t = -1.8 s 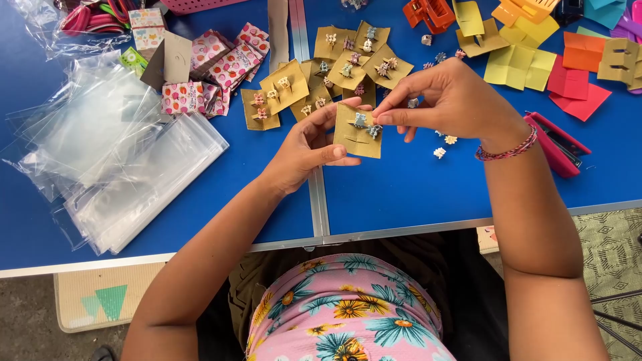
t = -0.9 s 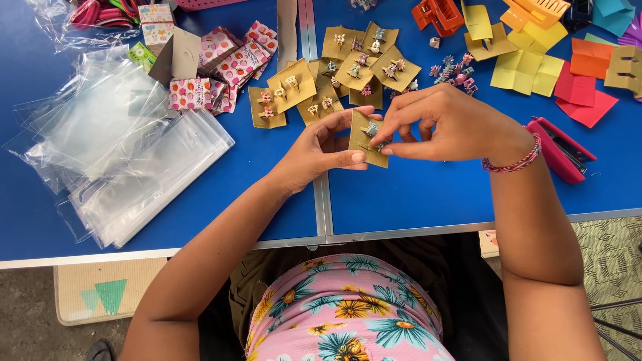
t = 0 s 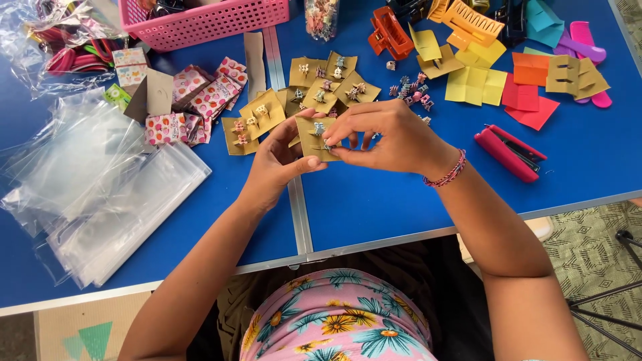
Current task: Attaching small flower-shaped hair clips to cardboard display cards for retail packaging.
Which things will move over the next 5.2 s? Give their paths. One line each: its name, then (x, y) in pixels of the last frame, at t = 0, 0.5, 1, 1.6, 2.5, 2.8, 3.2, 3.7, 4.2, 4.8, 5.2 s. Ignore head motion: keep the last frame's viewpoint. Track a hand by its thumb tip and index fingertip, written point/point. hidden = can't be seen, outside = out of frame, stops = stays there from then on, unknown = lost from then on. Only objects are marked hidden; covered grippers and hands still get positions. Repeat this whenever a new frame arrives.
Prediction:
brown display card with blue clips: (319, 138) (323, 138) (328, 143) (326, 127) (324, 118) (321, 113) (319, 109) (308, 113) (277, 109) stops
blue flower hair clip: (327, 146) (336, 138) (329, 151) (323, 141) (321, 133) (318, 130) (316, 124) (299, 119) (272, 110) stops
left hand: (322, 161)/(312, 109) (329, 168)/(316, 108) (339, 179)/(322, 110) (311, 140)/(311, 126) (319, 151)/(311, 126) (317, 148)/(307, 122) (310, 142)/(301, 119) (286, 127)/(280, 103) (237, 110)/(228, 97) (282, 130)/(286, 126) (313, 149)/(322, 147)
right hand: (333, 148)/(329, 145) (341, 140)/(338, 134) (334, 150)/(333, 149) (324, 138)/(326, 144) (323, 132)/(322, 140) (320, 133)/(320, 142) (311, 133)/(312, 139) (375, 68)/(383, 61) (414, 36)/(420, 33) (486, 71)/(498, 68) (467, 78)/(485, 65)

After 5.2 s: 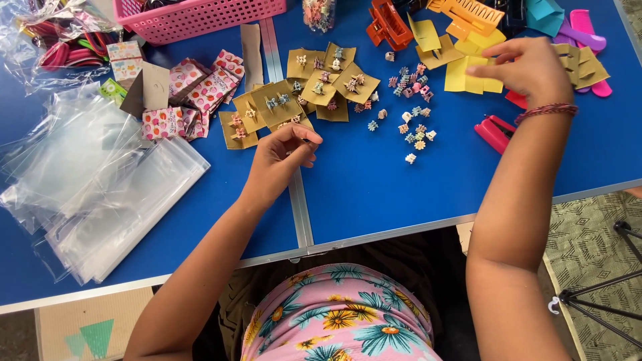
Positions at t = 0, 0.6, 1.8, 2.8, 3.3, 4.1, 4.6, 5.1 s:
yellow paper card: (465, 74) (467, 70) (307, 126) (340, 144) (347, 139) (349, 139) (342, 137) (355, 143)
second yellow paper card: (493, 83) (464, 94) (463, 89) stops
left hand: (313, 142)/(321, 140) (314, 141)/(323, 140) (305, 130)/(308, 116) (326, 154)/(326, 133) (325, 150)/(326, 131) (327, 153)/(327, 132) (324, 148)/(324, 133) (334, 152)/(336, 135)
right hand: (467, 69)/(485, 56) (477, 57)/(483, 47) (337, 128)/(329, 120) (581, 75)/(583, 76) (538, 83)/(558, 91) (517, 85)/(531, 86) (501, 79)/(509, 70) (607, 64)/(613, 66)

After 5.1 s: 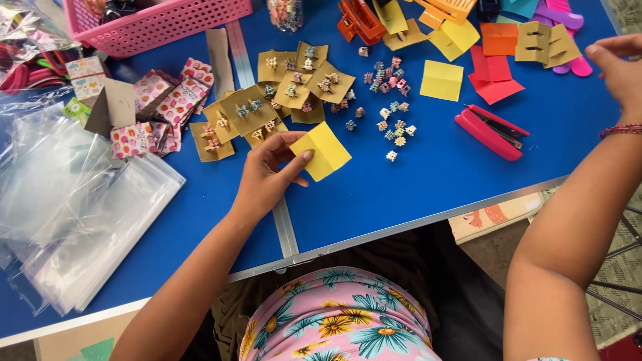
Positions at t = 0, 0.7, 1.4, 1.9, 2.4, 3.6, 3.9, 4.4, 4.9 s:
yellow paper card: (320, 151) (467, 73) (444, 77) (444, 77) (439, 82) (450, 42) (454, 37) stops
second yellow paper card: (441, 80) (441, 80) (441, 80) (441, 80) (424, 114) (448, 81) stops
brown slotted display card: (533, 42) (533, 41) (361, 134) (303, 149) (296, 141) (304, 142) stops
pale pink flower hair clip: hidden hidden hidden hidden hidden hidden hidden (384, 105) (366, 111)
left hand: (310, 157)/(312, 138) (472, 82)/(459, 46) (337, 174)/(338, 140) (314, 160)/(317, 151) (296, 151)/(299, 139) (296, 149)/(304, 137) (301, 152)/(309, 136) (302, 155)/(308, 138) (304, 157)/(308, 139)
right hand: (588, 41)/(595, 42) (532, 57)/(537, 37) (373, 135)/(366, 120) (325, 145)/(319, 134) (429, 93)/(435, 70) (451, 52)/(454, 43) (404, 81)/(406, 67) (385, 101)/(399, 100) (364, 114)/(370, 104)

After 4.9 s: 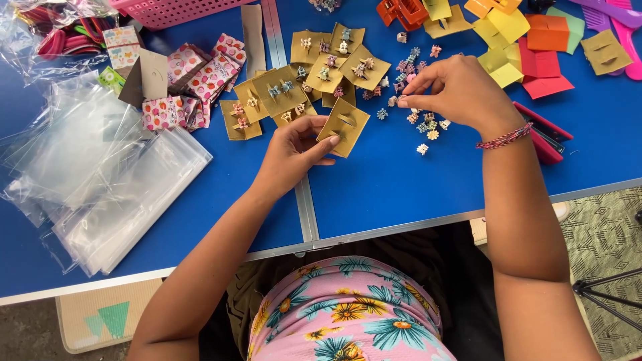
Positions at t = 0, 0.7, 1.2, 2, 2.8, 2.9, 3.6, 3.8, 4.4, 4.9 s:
brown slotted display card: (343, 127) (350, 118) (356, 117) (356, 120) (354, 120) (355, 119) (351, 114) (349, 112) (340, 104) (339, 104)
pale pink flower hair clip: (400, 99) (383, 84) (363, 106) (360, 110) (358, 111) (359, 111) (355, 107) (352, 100) (340, 93) (338, 92)
left hand: (336, 141)/(339, 123) (346, 133)/(344, 115) (354, 134)/(349, 115) (356, 136)/(351, 119) (356, 136)/(351, 118) (355, 136)/(352, 112) (352, 132)/(348, 111) (350, 130)/(345, 110) (339, 123)/(334, 102) (339, 121)/(333, 104)
right hand: (399, 102)/(405, 92) (383, 90)/(385, 73) (363, 112)/(363, 97) (361, 118)/(358, 98) (358, 118)/(358, 104) (358, 119)/(360, 103) (349, 116)/(353, 100) (358, 107)/(362, 83) (383, 113)/(386, 103) (369, 117)/(372, 103)

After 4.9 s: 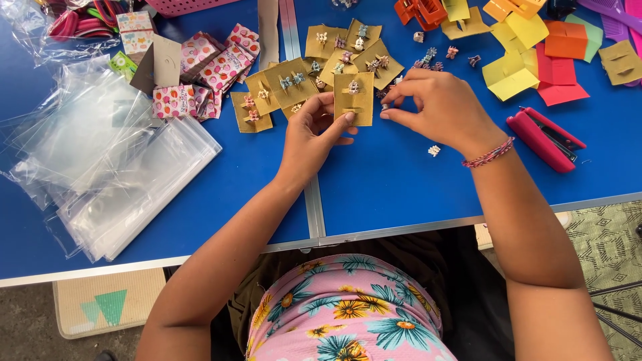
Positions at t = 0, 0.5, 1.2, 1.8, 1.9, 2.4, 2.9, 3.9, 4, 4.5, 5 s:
pink flower hair clip: hidden hidden (401, 99) (401, 99) (401, 99) (401, 99) (400, 92) (375, 103) (378, 99) (368, 106) (365, 115)
right hand: (382, 115)/(385, 101) (398, 99)/(392, 87) (415, 74)/(420, 70) (418, 90)/(414, 84) (410, 104)/(405, 87) (420, 80)/(421, 75) (395, 97)/(400, 89) (379, 109)/(371, 93) (379, 108)/(377, 84) (371, 106)/(367, 105) (372, 112)/(368, 117)

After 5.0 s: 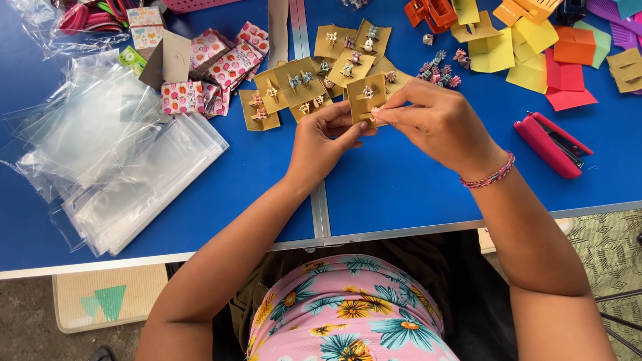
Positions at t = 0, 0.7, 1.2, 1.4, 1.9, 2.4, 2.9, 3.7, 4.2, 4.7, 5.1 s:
brown slotted display card: (368, 101) (366, 95) (277, 43) (282, 50) stops
pale pink flower hair clip: (367, 92) (364, 87) (331, 68) (317, 60) (284, 41) stops
pink flower hair clip: (375, 115) (364, 111) (278, 39) (280, 52) stops
second brown slotted display card: (626, 70) (626, 70) (626, 70) (626, 70) (626, 70) (626, 70) (626, 70) outside (369, 112) (354, 106) (351, 102)
left hand: (371, 126)/(364, 99) (363, 119)/(360, 101) (270, 68)/(243, 23) (224, 54)/(218, 30) (111, 72)/(109, 63) (197, 65)/(192, 53) (206, 64)/(202, 63) (242, 73)/(243, 67) (352, 121)/(356, 119) (338, 108)/(339, 120) (335, 107)/(338, 115)
right hand: (382, 112)/(377, 117) (416, 85)/(422, 77) (423, 74)/(432, 70) (436, 67)/(446, 66) (558, 8)/(558, 23) (624, 15)/outside outside outside (405, 108)/(401, 86) (453, 110)/(446, 103) (445, 68)/(445, 61)

